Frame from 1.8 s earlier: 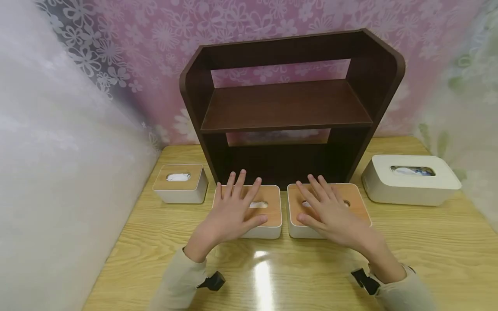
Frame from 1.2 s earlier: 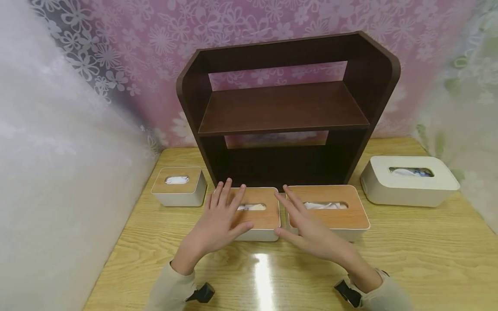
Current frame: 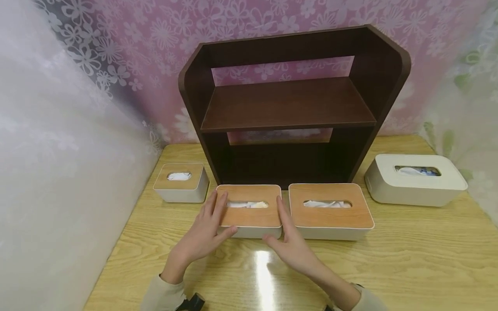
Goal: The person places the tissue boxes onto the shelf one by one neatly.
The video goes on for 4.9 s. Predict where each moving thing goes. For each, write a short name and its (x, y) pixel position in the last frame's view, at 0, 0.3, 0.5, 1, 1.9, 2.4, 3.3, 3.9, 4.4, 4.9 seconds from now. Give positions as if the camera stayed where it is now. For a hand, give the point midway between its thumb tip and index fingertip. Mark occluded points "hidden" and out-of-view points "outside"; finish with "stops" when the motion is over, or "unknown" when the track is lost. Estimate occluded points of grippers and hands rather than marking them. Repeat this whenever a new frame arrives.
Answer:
medium white tissue box with wooden lid: (248, 210) (248, 210) (247, 210) (249, 210) (246, 206) (246, 195) (249, 182) (251, 177) stops
left hand: (237, 209) (235, 209) (234, 209) (233, 208) (230, 205) (230, 194) (234, 179) (238, 175) (238, 173) (235, 176)
right hand: (277, 214) (279, 213) (281, 211) (281, 213) (279, 209) (279, 198) (281, 181) (282, 173) (282, 171) (284, 178)

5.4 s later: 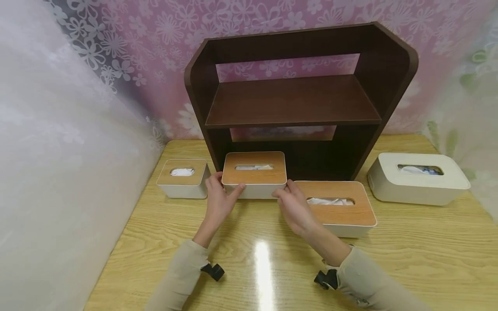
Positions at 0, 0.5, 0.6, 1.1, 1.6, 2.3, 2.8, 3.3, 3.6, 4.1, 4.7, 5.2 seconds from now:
medium white tissue box with wooden lid: (254, 174) (254, 173) (254, 172) (254, 167) (254, 161) (254, 156) stops
left hand: (239, 179) (234, 187) (233, 188) (236, 183) (239, 178) (242, 173) (242, 170) (242, 172) (243, 173) (254, 180) (274, 194) (283, 204)
right hand: (289, 186) (288, 187) (288, 187) (287, 179) (287, 170) (292, 160) unknown

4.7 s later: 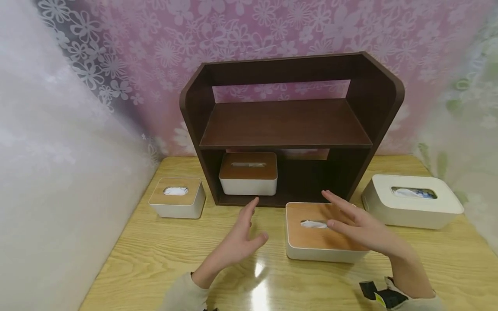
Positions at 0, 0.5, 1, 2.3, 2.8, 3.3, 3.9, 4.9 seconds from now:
large white tissue box with wooden lid: (326, 231) (326, 231) (326, 231) (327, 229) (326, 228) (325, 226) (319, 213) (320, 207)
left hand: (267, 214) (276, 223) (284, 232) (295, 225) (298, 225) (297, 224) (292, 212) (292, 207)
right hand: (328, 205) (345, 216) (354, 223) (360, 226) (359, 229) (359, 229) (352, 218) (353, 213)

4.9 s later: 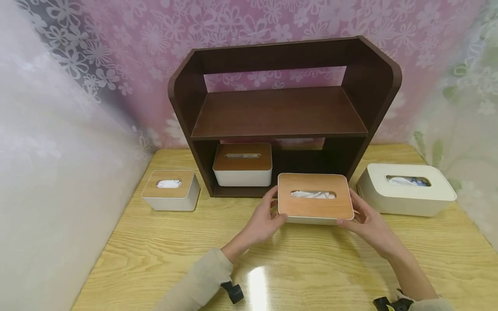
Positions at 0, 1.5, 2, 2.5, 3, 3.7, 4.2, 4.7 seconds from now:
large white tissue box with wooden lid: (314, 198) (312, 187) (311, 183) (311, 178) (310, 176) (308, 172) (307, 169) (307, 166)
left hand: (287, 199) (286, 201) (287, 198) (287, 197) (287, 196) (287, 193) (288, 191) (289, 188)
right hand: (347, 203) (352, 203) (350, 198) (350, 195) (348, 195) (343, 192) (338, 189) (338, 186)

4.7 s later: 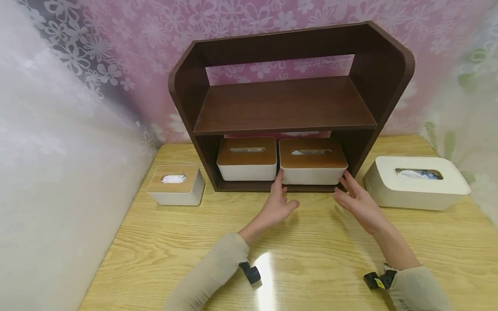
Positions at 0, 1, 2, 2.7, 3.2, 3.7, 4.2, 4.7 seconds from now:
left hand: (294, 183) (280, 193) (236, 203) (200, 198) (177, 193) (159, 191) (154, 191) (162, 189)
right hand: (344, 180) (320, 191) (267, 201) (240, 201) (228, 198) (216, 197) (209, 195) (206, 196)

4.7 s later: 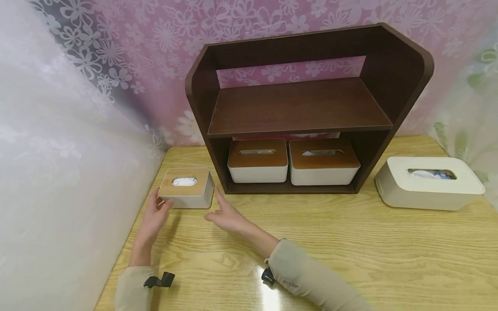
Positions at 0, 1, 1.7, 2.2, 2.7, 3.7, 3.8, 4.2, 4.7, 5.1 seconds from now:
small white tissue box with wooden lid: (186, 187) (186, 187) (187, 187) (187, 188) (184, 190) (188, 191) (190, 190) (202, 188) (211, 180) (217, 167)
left hand: (172, 192) (177, 193) (178, 194) (179, 196) (177, 198) (180, 202) (182, 202) (191, 201) (195, 195) (198, 187)
right hand: (216, 199) (208, 198) (209, 196) (211, 195) (211, 196) (219, 202) (221, 202) (234, 202) (246, 197) (256, 187)

